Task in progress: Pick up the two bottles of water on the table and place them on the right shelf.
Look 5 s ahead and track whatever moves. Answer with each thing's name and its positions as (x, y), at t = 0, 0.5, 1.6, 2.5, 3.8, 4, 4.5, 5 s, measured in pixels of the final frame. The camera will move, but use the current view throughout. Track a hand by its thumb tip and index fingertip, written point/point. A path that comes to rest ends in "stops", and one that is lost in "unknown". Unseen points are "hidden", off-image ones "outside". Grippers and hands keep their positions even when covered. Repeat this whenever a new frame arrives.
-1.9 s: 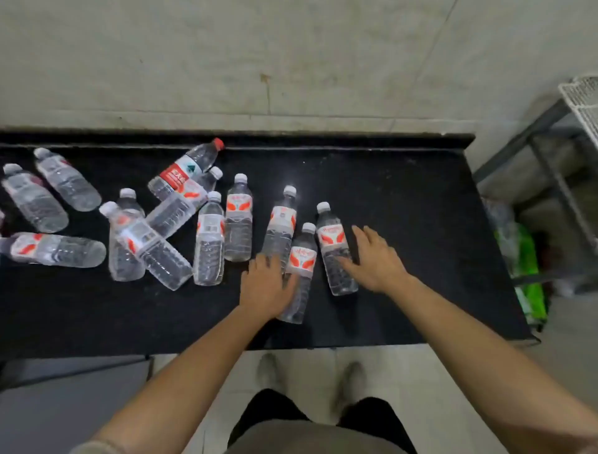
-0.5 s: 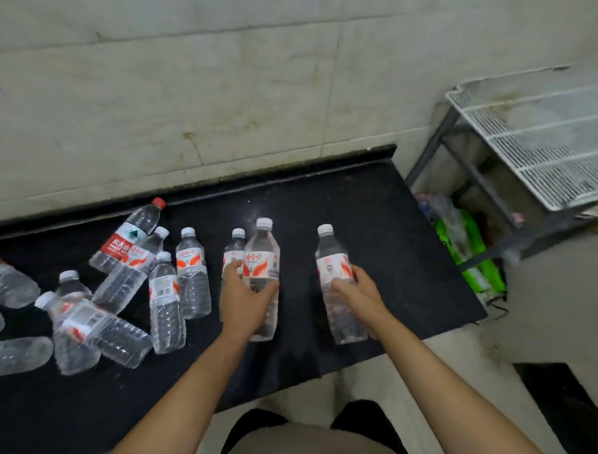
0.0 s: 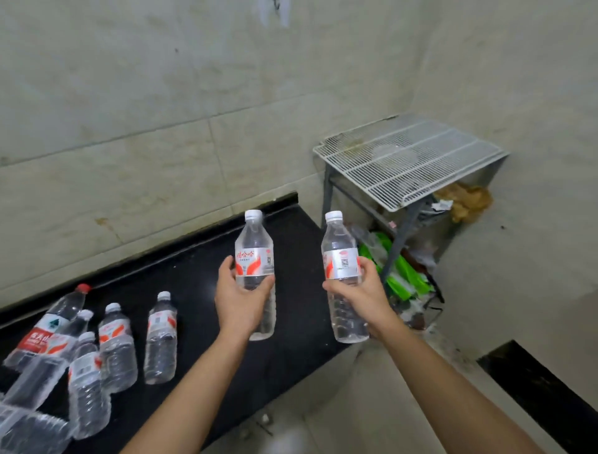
clear water bottle with white cap: (255, 274) (420, 204) (385, 93) (377, 93) stops
clear water bottle with white cap: (343, 278) (498, 222) (417, 83) (388, 91) stops
left hand: (272, 277)/(235, 256) (439, 210)/(412, 195) (391, 85)/(379, 90) (387, 90)/(368, 88) (361, 138)/(335, 133) (342, 159)/(311, 156) (206, 410)/(123, 438) (76, 418)/(12, 433)
right hand: (324, 288)/(346, 265) (478, 216)/(493, 204) (415, 87)/(414, 76) (393, 96)/(386, 80) (382, 122)/(372, 99) (368, 136)/(350, 112) (260, 279)/(226, 242) (172, 303)/(150, 264)

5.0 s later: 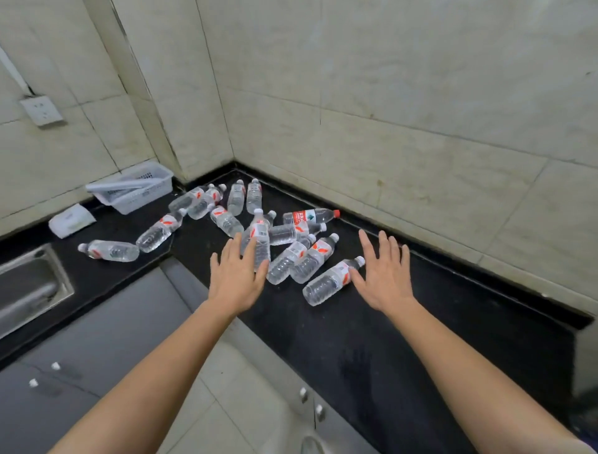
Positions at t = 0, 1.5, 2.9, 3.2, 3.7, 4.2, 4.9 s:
clear water bottle with white cap: (314, 259) (314, 254) (594, 406) outside hidden outside outside
clear water bottle with white cap: (333, 281) (333, 280) outside hidden hidden hidden outside
left hand: (264, 259)/(252, 238) (327, 257)/(320, 237) outside/(593, 330) unknown
right hand: (351, 265)/(366, 230) (320, 276)/(335, 290) outside unknown

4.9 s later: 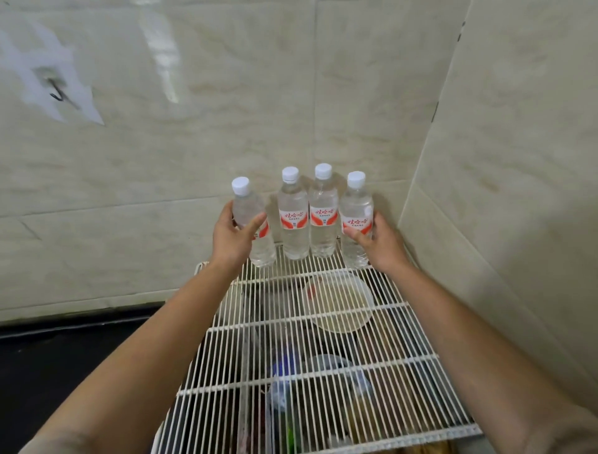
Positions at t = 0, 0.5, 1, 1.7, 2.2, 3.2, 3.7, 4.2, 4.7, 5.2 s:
clear water bottle with white cap: (252, 223) (259, 219) (262, 216) stops
clear water bottle with white cap: (356, 221) (353, 211) stops
left hand: (263, 215)/(250, 203) (270, 223)/(247, 212) (274, 237)/(258, 217) (193, 297)/(172, 275) outside outside outside outside outside outside
right hand: (344, 228)/(358, 211) (343, 245)/(355, 217) (340, 247)/(356, 215) (280, 280)/(291, 240) outside outside outside outside outside outside

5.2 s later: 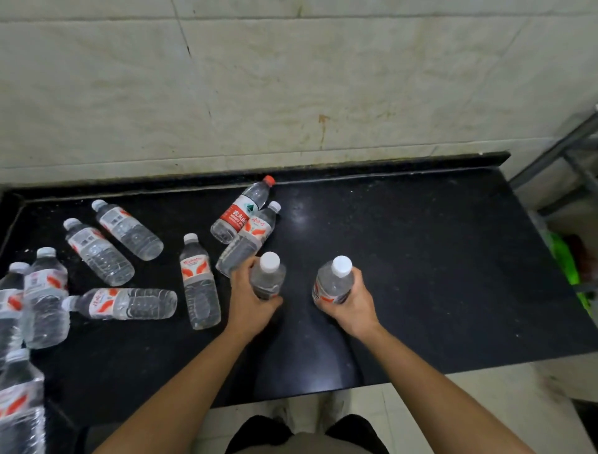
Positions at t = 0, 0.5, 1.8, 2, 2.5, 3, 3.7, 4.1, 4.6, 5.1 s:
clear water bottle with white cap: (267, 279) (278, 245) outside outside outside outside outside outside outside outside
clear water bottle with white cap: (334, 283) (371, 250) outside outside outside outside outside outside outside outside
left hand: (284, 298)/(262, 258) (285, 255)/(263, 226) outside outside outside outside outside outside outside outside
right hand: (315, 301)/(340, 269) (365, 241)/(366, 232) outside outside outside outside outside outside outside outside

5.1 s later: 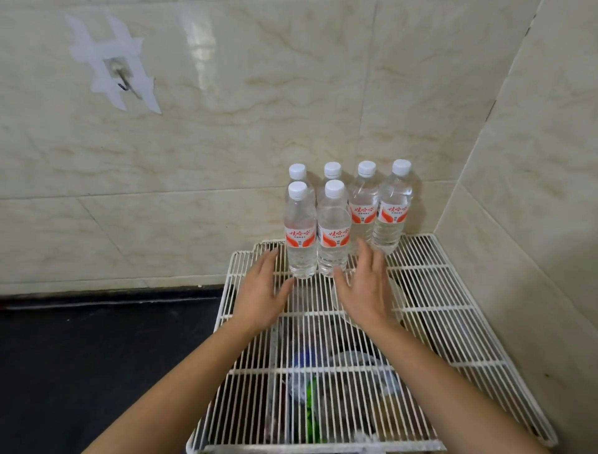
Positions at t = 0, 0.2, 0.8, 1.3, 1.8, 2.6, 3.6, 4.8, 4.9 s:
left hand: (293, 277)/(275, 246) (236, 291)/(218, 264) outside outside outside outside outside outside outside
right hand: (333, 267)/(358, 238) (295, 284)/(305, 245) outside outside outside outside outside outside outside

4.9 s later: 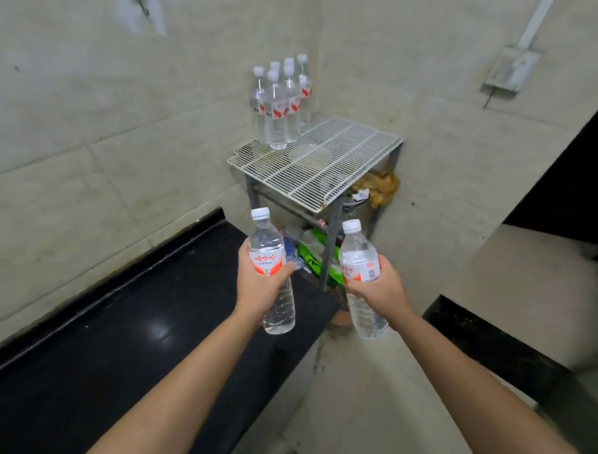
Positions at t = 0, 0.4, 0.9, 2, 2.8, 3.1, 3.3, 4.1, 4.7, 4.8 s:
clear water bottle with white cap: (271, 271) (328, 165) (350, 111) (321, 104) (320, 91) (312, 91) (311, 92) hidden hidden hidden
clear water bottle with white cap: (363, 280) (401, 180) (410, 103) (340, 96) (345, 79) (333, 78) (330, 80) (336, 68) hidden hidden
left hand: (294, 266)/(263, 239) (334, 135)/(313, 135) (364, 94)/(344, 96) (333, 95)/(315, 89) (321, 65)/(310, 58) (310, 63)/(301, 56) (310, 66)/(301, 60) (288, 79)/(261, 69) (260, 243)/(200, 252) (241, 338)/(149, 398)
right hand: (346, 285)/(359, 268) (385, 177)/(406, 165) (400, 113)/(402, 97) (343, 105)/(332, 83) (331, 73)/(321, 60) (320, 70)/(310, 58) (315, 71)/(305, 60) (308, 70)/(297, 51) (255, 186)/(222, 149) (231, 239)/(186, 200)

